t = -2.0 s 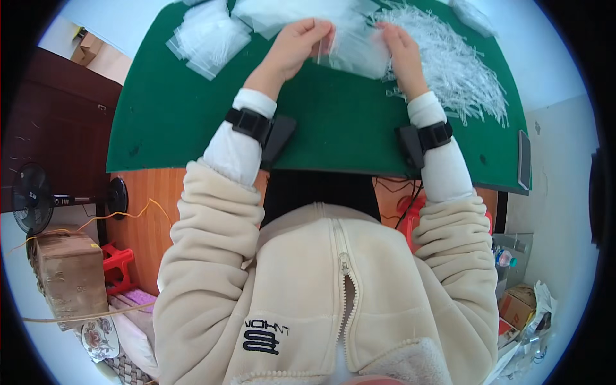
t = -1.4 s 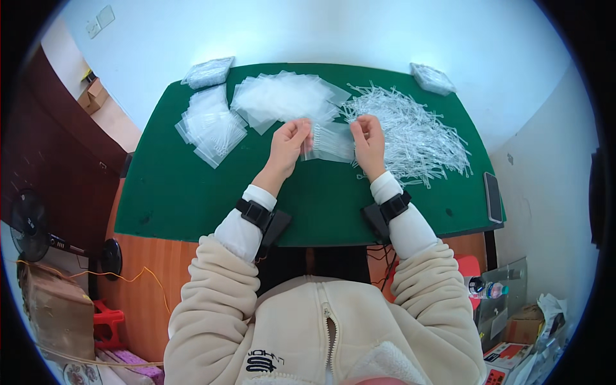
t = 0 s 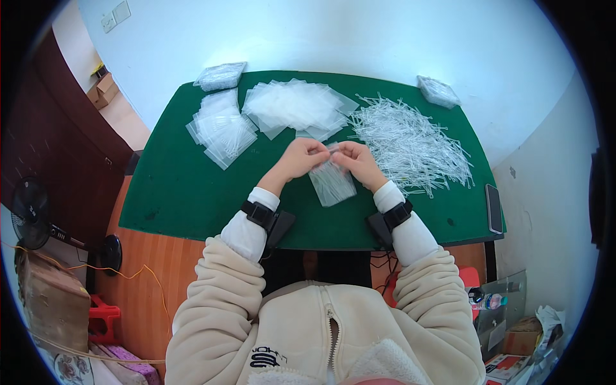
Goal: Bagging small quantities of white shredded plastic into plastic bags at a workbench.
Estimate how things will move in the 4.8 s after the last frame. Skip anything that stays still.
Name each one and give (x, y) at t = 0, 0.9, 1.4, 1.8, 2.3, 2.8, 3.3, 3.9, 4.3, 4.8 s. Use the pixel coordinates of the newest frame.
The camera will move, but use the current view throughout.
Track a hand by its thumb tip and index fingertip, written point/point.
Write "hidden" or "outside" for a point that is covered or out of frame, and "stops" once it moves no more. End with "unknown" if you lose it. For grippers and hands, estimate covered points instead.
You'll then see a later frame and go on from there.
left hand: (326, 154)/(325, 156) (323, 150)/(321, 151) (329, 162)/(325, 160) (320, 155)/(316, 155) (324, 159)/(321, 157) (327, 165)/(323, 164) (326, 164)/(321, 163) (322, 159)/(319, 157) (327, 166)/(325, 164) (325, 163)/(322, 161)
right hand: (334, 158)/(332, 154) (347, 143)/(348, 149) (335, 162)/(339, 160) (344, 155)/(348, 154) (342, 158)/(345, 158) (336, 164)/(339, 163) (342, 159)/(344, 159) (344, 157)/(347, 156) (334, 165)/(337, 164) (339, 157)/(341, 155)

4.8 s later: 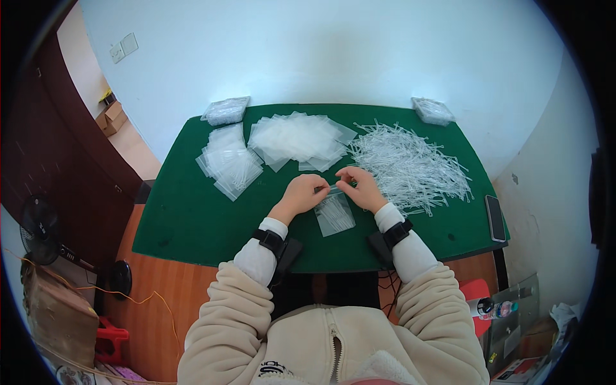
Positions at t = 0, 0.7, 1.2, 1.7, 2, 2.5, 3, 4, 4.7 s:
clear zip bag filled with plastic strips: (333, 212) (345, 201) (347, 211) (336, 211) (333, 218) (334, 217) (341, 214) (334, 217) (344, 201)
left hand: (328, 191)/(325, 189) (324, 184)/(320, 183) (333, 193)/(339, 186) (333, 191)/(331, 194) (332, 196)/(328, 200) (330, 192)/(328, 191) (329, 193)/(326, 192) (328, 195)/(325, 194) (325, 188)/(322, 186)
right hand: (341, 184)/(342, 183) (349, 175)/(350, 174) (341, 182)/(336, 176) (339, 180)/(337, 179) (334, 189)/(334, 190) (336, 188)/(337, 190) (338, 194)/(339, 191) (336, 192)/(338, 191) (345, 181)/(347, 182)

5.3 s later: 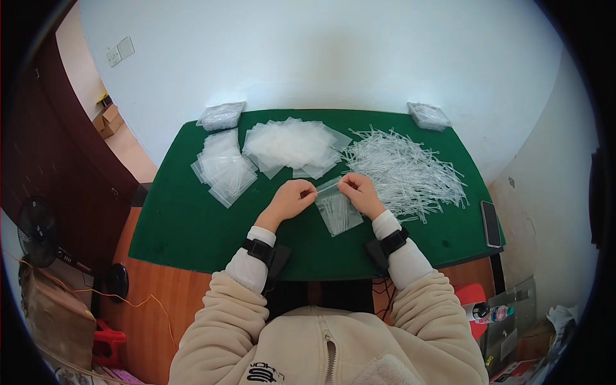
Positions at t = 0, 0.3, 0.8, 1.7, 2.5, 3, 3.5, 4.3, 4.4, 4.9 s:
clear zip bag filled with plastic strips: (337, 208) (335, 220) (338, 212) (310, 195) (229, 173) (231, 181) stops
left hand: (315, 196)/(312, 195) (326, 201)/(322, 199) (320, 199)/(316, 198) (287, 194)/(287, 195) (240, 193)/(220, 167) (305, 177)/(297, 152) (325, 186)/(330, 183) (311, 174)/(319, 176) stops
right hand: (339, 186)/(342, 189) (329, 196)/(330, 197) (337, 189)/(338, 190) (339, 186)/(343, 184) (354, 184)/(353, 186) (337, 187)/(338, 186) (331, 197)/(333, 194) (349, 180)/(348, 175) (355, 181)/(354, 176) (358, 181)/(356, 180)

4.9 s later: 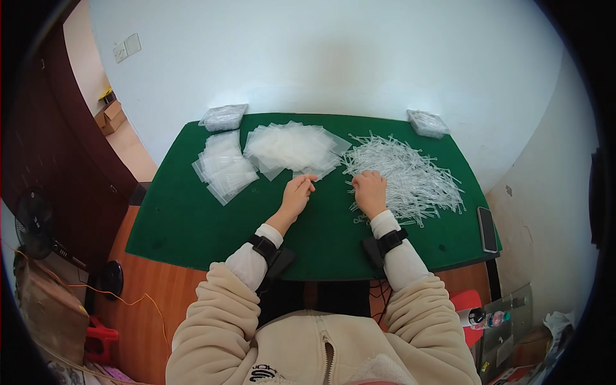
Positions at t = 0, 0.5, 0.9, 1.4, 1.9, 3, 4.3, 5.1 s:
small bunch of clear plastic strips: (355, 183) (333, 189) (324, 200) (298, 169) (329, 195) (312, 183) (327, 194) (317, 186)
left hand: (308, 179)/(316, 178) (302, 174)/(310, 171) (298, 169)/(306, 167) (298, 170)/(307, 169) (327, 197)/(333, 202) (313, 183)/(321, 185) (324, 194)/(330, 199) (321, 189)/(329, 193)
right hand: (357, 184)/(355, 183) (335, 190)/(332, 187) (330, 201)/(325, 195) (329, 202)/(324, 201) (334, 198)/(332, 191) (361, 187)/(361, 187) (331, 200)/(328, 194) (341, 188)/(341, 175)

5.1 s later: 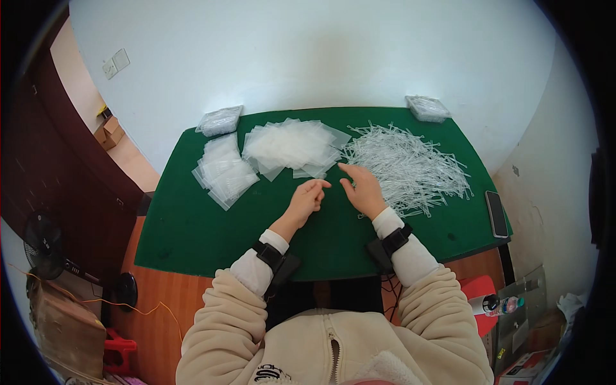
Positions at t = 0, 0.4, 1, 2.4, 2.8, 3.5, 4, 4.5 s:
small bunch of clear plastic strips: (319, 182) (311, 177) (305, 174) (330, 188) (323, 183) (313, 175) (318, 180) (327, 184)
left hand: (323, 185)/(331, 189) (313, 177)/(321, 178) (307, 174)/(315, 174) (332, 193)/(339, 197) (325, 187)/(330, 188) (312, 176)/(320, 175) (316, 180)/(323, 181) (327, 188)/(335, 190)
right hand: (342, 182)/(342, 169) (362, 185)/(364, 180) (334, 194)/(333, 192) (337, 186)/(336, 178) (361, 182)/(362, 179) (340, 189)/(340, 187) (332, 200)/(331, 197) (339, 181)/(338, 176)

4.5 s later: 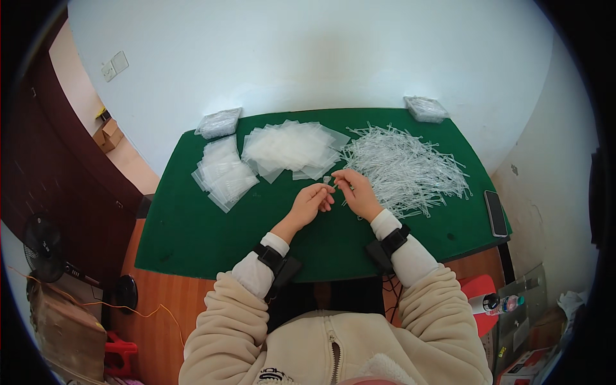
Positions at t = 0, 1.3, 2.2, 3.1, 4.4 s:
small bunch of clear plastic strips: (325, 186) (329, 193) (313, 181) (297, 170) (306, 170)
single clear plastic strip: hidden hidden (348, 193) (329, 189) hidden
left hand: (326, 190)/(334, 192) (330, 199)/(336, 198) (314, 184)/(321, 186) (298, 174)/(305, 171) (307, 173)/(317, 171)
right hand: (338, 183)/(336, 177) (334, 190)/(333, 185) (364, 178)/(363, 180) (339, 188)/(335, 186) (337, 175)/(334, 178)

